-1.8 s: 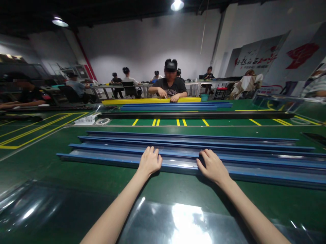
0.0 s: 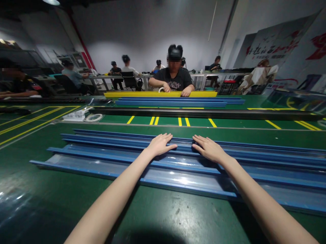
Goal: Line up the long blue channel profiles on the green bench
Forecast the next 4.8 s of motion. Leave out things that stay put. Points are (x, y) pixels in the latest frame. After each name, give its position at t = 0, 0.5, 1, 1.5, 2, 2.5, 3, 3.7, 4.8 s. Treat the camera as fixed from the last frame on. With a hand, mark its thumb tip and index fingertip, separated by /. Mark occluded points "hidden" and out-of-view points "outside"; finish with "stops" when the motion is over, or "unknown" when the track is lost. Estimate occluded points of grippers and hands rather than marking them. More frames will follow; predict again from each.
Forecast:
long blue channel profile: (184, 144) (185, 144) (185, 139) (192, 153) (192, 210) (189, 208) (183, 211) (178, 199) (171, 180)
left hand: (177, 146)/(174, 136) (178, 140)/(167, 138) (178, 137)/(165, 132) (179, 153)/(162, 137) (177, 211)/(159, 185) (174, 215)/(158, 190) (164, 200)/(158, 185) (155, 190)/(155, 185) (149, 169)/(151, 165)
right hand: (192, 146)/(192, 137) (195, 135)/(199, 144) (201, 132)/(202, 140) (216, 142)/(216, 147) (221, 200)/(220, 196) (213, 203)/(211, 195) (206, 203)/(210, 201) (202, 195)/(207, 195) (189, 177)/(194, 176)

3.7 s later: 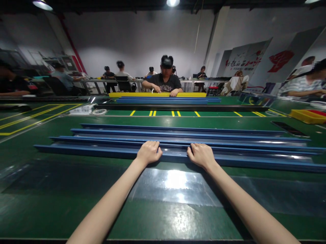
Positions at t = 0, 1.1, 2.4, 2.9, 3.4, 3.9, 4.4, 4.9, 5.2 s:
long blue channel profile: (174, 152) (169, 145) (157, 148) (152, 148) (146, 148) (137, 146) (136, 146) (134, 147) (132, 146)
left hand: (159, 148)/(159, 148) (154, 139)/(154, 138) (141, 140)/(143, 140) (160, 140)/(161, 138) (172, 142)/(171, 144) (159, 141)/(161, 141) (164, 142)/(163, 142) (184, 144)/(180, 145) (178, 144)/(177, 145)
right hand: (189, 147)/(193, 150) (181, 140)/(184, 142) (197, 145)/(196, 144) (193, 145)/(192, 146) (185, 145)/(185, 146) (198, 144)/(197, 143) (206, 145)/(206, 147) (196, 145)/(195, 146) (191, 146)/(191, 147)

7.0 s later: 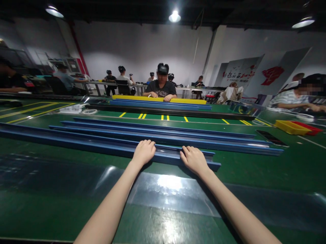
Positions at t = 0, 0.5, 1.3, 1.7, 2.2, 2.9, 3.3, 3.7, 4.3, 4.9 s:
clear plastic film strip: (168, 192) (168, 192) (168, 192) (168, 192) (166, 190) (167, 171) (172, 162) (174, 158) (170, 155) (171, 156)
left hand: (153, 146)/(154, 145) (153, 147)/(153, 148) (172, 165)/(165, 165) (168, 187)/(164, 176) (169, 183)/(164, 176) (171, 161)/(167, 161) (167, 155)/(173, 151) (166, 155)/(171, 151) (165, 155)/(165, 147) (162, 152)/(161, 147)
right hand: (180, 152)/(182, 151) (180, 154)/(182, 151) (183, 157)/(184, 149) (185, 157)/(184, 149) (184, 157)/(184, 149) (178, 165)/(178, 161) (190, 153)/(190, 156) (199, 149)/(198, 150) (200, 149)/(198, 148) (196, 154)/(197, 155)

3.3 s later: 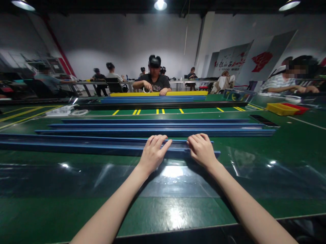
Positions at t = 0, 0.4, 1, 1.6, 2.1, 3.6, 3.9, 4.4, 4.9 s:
long blue channel profile: (110, 147) (111, 146) (113, 146) (110, 147) (112, 146) (106, 147) (103, 146) (105, 146) (107, 146)
clear plastic film strip: (171, 152) (172, 149) (169, 146) (170, 147) (166, 146) stops
left hand: (165, 146)/(171, 142) (164, 147)/(169, 142) (163, 147)/(162, 140) (160, 145)/(158, 140) (151, 140)/(148, 137) (162, 146)/(161, 142) (160, 144)/(159, 142) (158, 142)/(155, 141) (171, 150)/(171, 140)
right hand: (188, 142)/(188, 145) (197, 137)/(195, 138) (198, 137)/(196, 137) (194, 143)/(195, 144) (200, 139)/(204, 145) (191, 144)/(193, 142) (196, 141)/(198, 142) (189, 146)/(191, 148) (190, 144)/(191, 146)

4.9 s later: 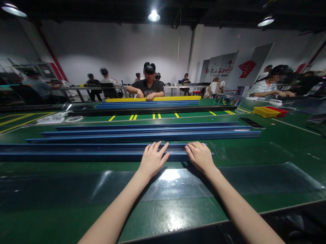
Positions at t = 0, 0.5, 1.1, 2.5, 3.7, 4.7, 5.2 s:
clear plastic film strip: (163, 150) (162, 149) (160, 150) (150, 150) (134, 151) (126, 151) (123, 151)
left hand: (168, 154)/(168, 144) (165, 151)/(161, 151) (166, 154)/(165, 148) (165, 152)/(162, 150) (172, 159)/(171, 151) (169, 154)/(166, 152) (170, 157)/(169, 150)

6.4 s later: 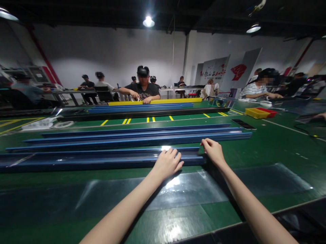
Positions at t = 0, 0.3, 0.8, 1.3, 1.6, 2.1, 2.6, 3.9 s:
right hand: (202, 140)/(201, 147) (200, 145)/(204, 154) (198, 149)/(202, 155) (199, 148)/(201, 154) (199, 148)/(202, 153) (199, 150)/(202, 154) (199, 150)/(202, 155) (199, 152)/(202, 157)

